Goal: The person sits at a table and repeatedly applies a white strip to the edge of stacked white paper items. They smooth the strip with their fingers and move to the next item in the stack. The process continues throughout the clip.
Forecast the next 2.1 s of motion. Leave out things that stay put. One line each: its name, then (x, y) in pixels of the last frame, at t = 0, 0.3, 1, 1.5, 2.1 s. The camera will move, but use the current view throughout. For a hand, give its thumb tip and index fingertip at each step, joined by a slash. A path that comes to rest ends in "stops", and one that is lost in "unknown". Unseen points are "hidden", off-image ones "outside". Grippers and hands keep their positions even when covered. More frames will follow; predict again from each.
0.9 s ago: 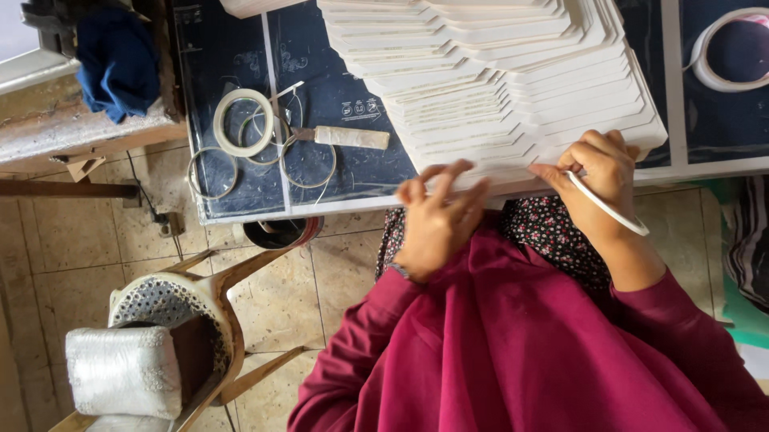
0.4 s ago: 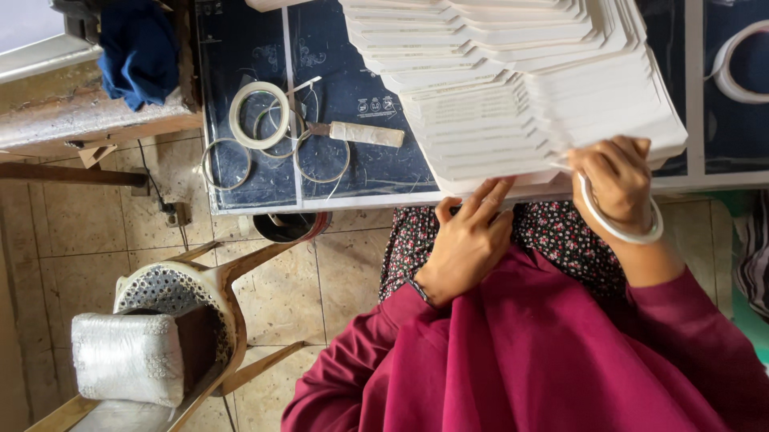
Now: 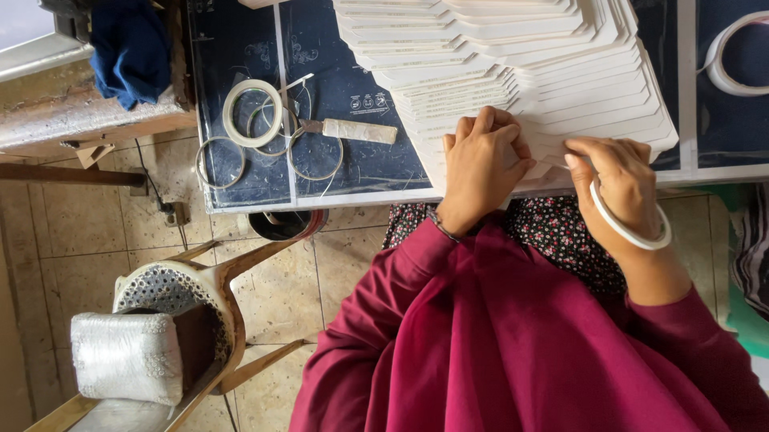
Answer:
thin white tape roll: (630, 217) (613, 243) (542, 209) (610, 207) (614, 209)
left hand: (532, 166)/(519, 159) (528, 161)/(519, 156) (447, 187)/(438, 183) (487, 197)/(497, 181) (510, 215)/(504, 213)
right hand: (571, 156)/(569, 146) (597, 189)/(582, 204) (477, 173)/(499, 188) (533, 166)/(570, 176) (574, 140)/(572, 168)

